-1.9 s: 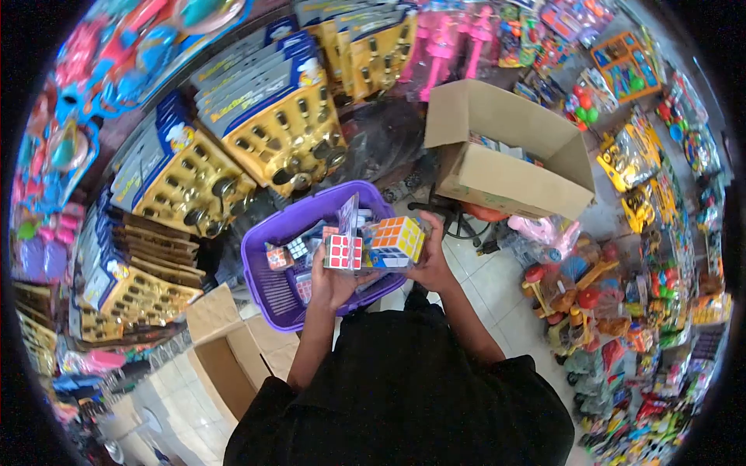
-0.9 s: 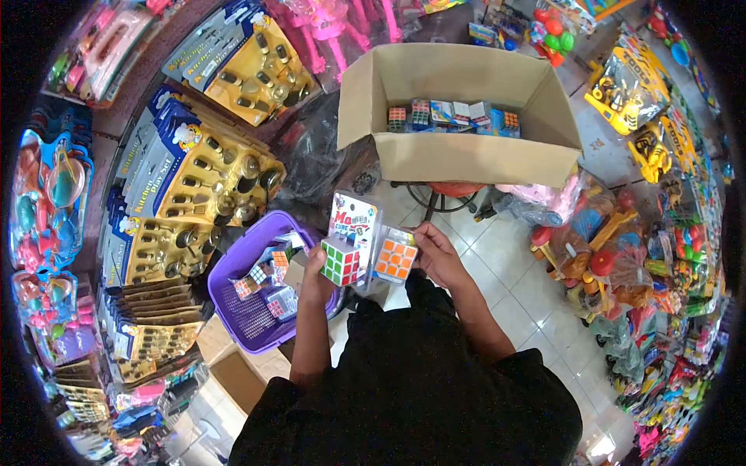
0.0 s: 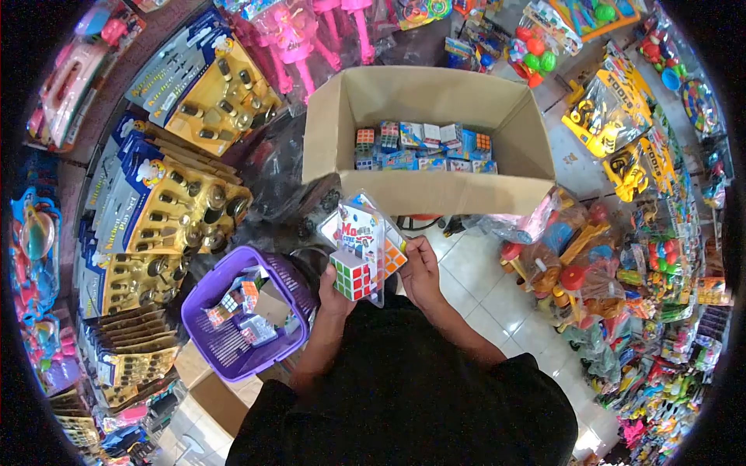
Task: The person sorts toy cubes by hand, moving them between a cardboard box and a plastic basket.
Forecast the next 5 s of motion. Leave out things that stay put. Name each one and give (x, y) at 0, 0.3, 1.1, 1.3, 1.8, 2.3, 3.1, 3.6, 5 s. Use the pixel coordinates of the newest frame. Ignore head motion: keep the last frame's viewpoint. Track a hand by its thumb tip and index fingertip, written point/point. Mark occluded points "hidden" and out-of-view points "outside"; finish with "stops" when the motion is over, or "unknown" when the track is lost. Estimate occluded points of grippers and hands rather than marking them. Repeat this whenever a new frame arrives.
cube in white Magic Cube blister pack: (356, 259) (351, 190) (450, 110) (463, 90) (448, 105) (442, 118) (449, 136) (456, 157) hidden
orange and yellow cube in blue pack: (390, 252) (395, 189) (466, 130) (479, 120) (475, 155) (471, 163) hidden hidden hidden
left hand: (322, 266)/(358, 246) (314, 196)/(350, 178) (425, 98)/(441, 105) (446, 81)/(462, 93) (442, 96)/(442, 112) (448, 121)/(434, 131) (454, 141)/(439, 160) (433, 152)/(420, 142) (384, 298)/(378, 292)
right hand: (412, 243)/(407, 247) (409, 183)/(406, 188) (464, 138)/(466, 112) (476, 134)/(471, 101) (496, 158)/(483, 142) (486, 157)/(480, 147) (456, 152)/(457, 140) (473, 164)/(460, 143) (427, 304)/(430, 292)

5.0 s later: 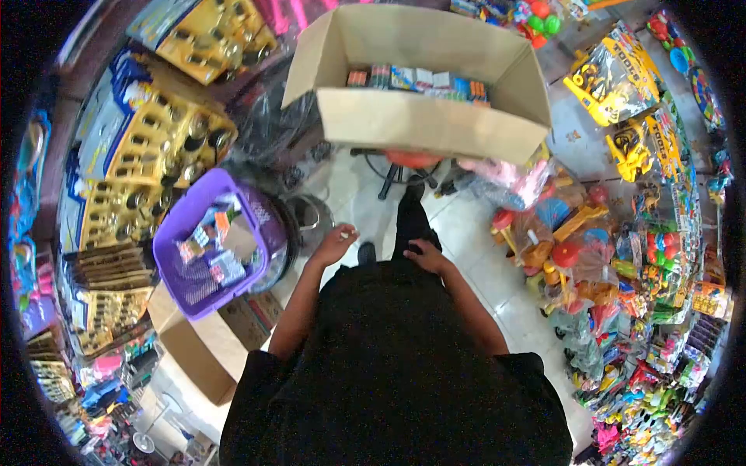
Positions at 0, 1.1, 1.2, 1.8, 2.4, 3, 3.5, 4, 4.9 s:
black cube on blue Magic card: (239, 239) (239, 239) (239, 239) (239, 239) (239, 242) (218, 226) (206, 251) (190, 266) (174, 284)
left hand: (356, 236)/(352, 231) (334, 340)/(330, 339) (333, 343)/(329, 337) (230, 326)/(232, 323) (199, 281)/(197, 276) (191, 275)/(190, 272) (200, 280)/(184, 260) (190, 288)/(176, 268) (178, 295)/(165, 286)
right hand: (405, 251)/(410, 239) (404, 335)/(406, 328) (403, 339)/(406, 332) (286, 319)/(288, 316) (254, 256)/(246, 231) (224, 229)/(230, 226) (215, 231)/(217, 235) (196, 250)/(200, 250) (234, 268)/(241, 241)

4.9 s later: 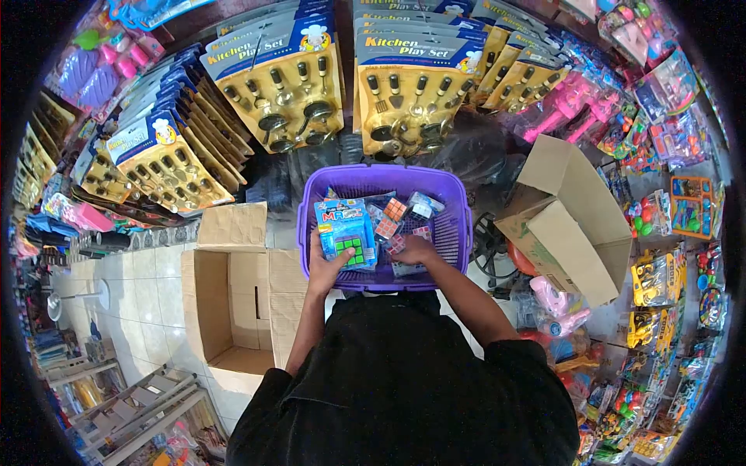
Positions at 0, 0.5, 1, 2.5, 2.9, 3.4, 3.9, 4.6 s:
black cube on blue Magic card: (345, 234) (363, 241) (414, 254) (590, 275) (621, 236) (590, 211) (574, 219) (551, 220)
white-faced cube in clear wrapper: (396, 246) (428, 247) (457, 266) (582, 296) (610, 266) (608, 239) (605, 231) (608, 228)
left hand: (351, 250)/(333, 227) (368, 264)/(344, 227) (415, 284)/(388, 229) (586, 297)/(587, 258) (615, 250)/(616, 214) (595, 216)/(588, 200) (582, 214)/(570, 215) (558, 219)/(538, 223)
right hand: (391, 262)/(403, 242) (447, 248)/(426, 232) (483, 267)/(460, 249) (610, 305)/(601, 283) (635, 274)/(625, 255) (625, 241)/(620, 238) (619, 232)/(617, 230) (623, 232)/(620, 229)

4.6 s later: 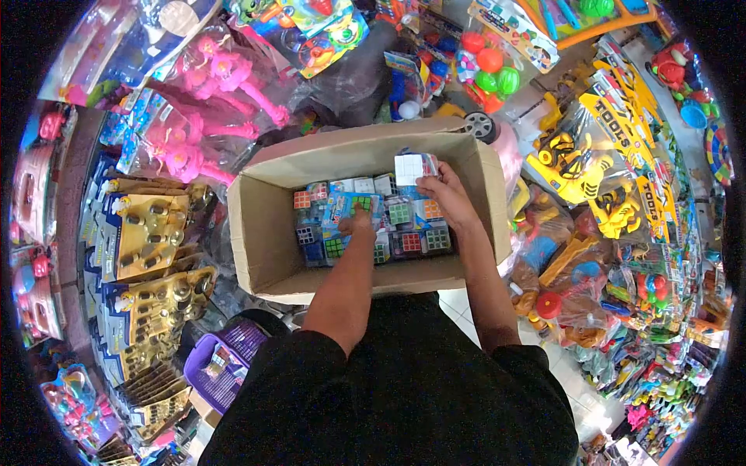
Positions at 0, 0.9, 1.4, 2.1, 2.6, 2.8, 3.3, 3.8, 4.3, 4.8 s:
white-faced cube in clear wrapper: (413, 170) (414, 170) (425, 173) (419, 175) (435, 179) stops
left hand: (357, 203)/(343, 226) (375, 211)/(370, 219) (324, 221)/(314, 204) (307, 266)/(299, 260) (300, 266)/(292, 260) (298, 273)/(291, 267) (361, 377)/(358, 368) (348, 398)/(350, 399) (322, 386)/(324, 381) (231, 403)/(229, 400)
right hand: (420, 180)/(422, 167) (420, 176)/(424, 157) (423, 191)/(431, 157) (417, 186)/(414, 162) (393, 292)/(385, 266) (388, 311)/(388, 286) (383, 361)/(388, 350) (367, 376)/(368, 364) (335, 359)/(342, 347) (218, 371)/(217, 368)

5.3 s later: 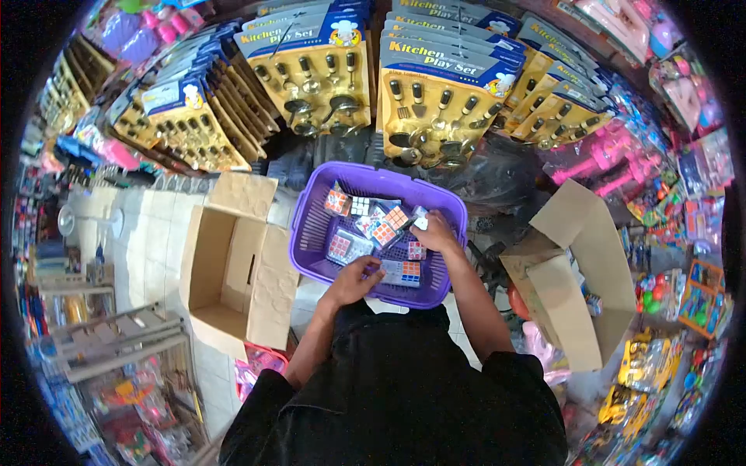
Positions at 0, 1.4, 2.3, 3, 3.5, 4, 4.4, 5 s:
cube in white and blue blister pack: (379, 231) (366, 245) (321, 223) (358, 222) (419, 248) (494, 298) (507, 296) (553, 240)
orange-faced cube in Magic Cube blister pack: (396, 218) hidden (378, 231) (387, 234) (458, 287) (546, 355) (556, 361) (618, 327)
left hand: (383, 275)/(378, 264) (321, 258)/(351, 247) (297, 247)/(305, 237) (334, 243)/(338, 225) (417, 284)/(422, 263) (516, 350)/(522, 330) (536, 330)/(537, 320) (587, 241)/(587, 245)
right hand: (410, 230)/(422, 219) (376, 227)/(370, 218) (379, 247)/(398, 231) (381, 262)/(408, 244) (433, 316)/(470, 288) (551, 374)/(551, 356) (560, 373)/(561, 364) (620, 341)/(619, 331)

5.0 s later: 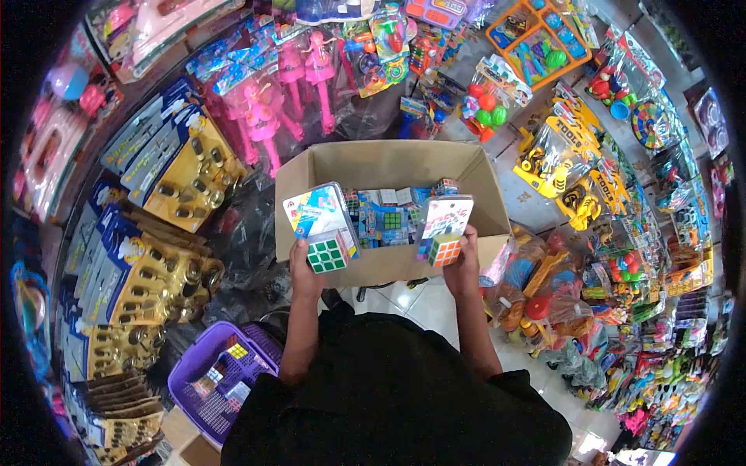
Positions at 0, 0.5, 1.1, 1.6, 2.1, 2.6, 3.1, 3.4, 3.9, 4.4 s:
cube in white and blue blister pack: (322, 228) (313, 210) (302, 239) (305, 241) (302, 240) (305, 238) (305, 237) (305, 240) (304, 236) (330, 204)
orange-faced cube in Magic Cube blister pack: (444, 232) (450, 190) (361, 199) (338, 233) (335, 240) (335, 248) (335, 247) (335, 256) (335, 244) hidden
left hand: (297, 238)/(314, 226) (293, 220)/(305, 210) (288, 254)/(290, 241) (288, 256)/(296, 241) (286, 253)/(295, 241) (288, 250)/(296, 238) (289, 249)/(295, 237) (288, 251)/(295, 240) (287, 247)/(295, 237) (325, 211)/(322, 207)
right hand: (465, 239)/(458, 225) (467, 197)/(456, 189) (365, 204)/(374, 193) (333, 237)/(348, 223) (334, 245)/(342, 227) (340, 239)/(335, 230) (343, 240)/(337, 233) (344, 248)/(337, 242) (349, 238)/(338, 224) (360, 181)/(354, 172)

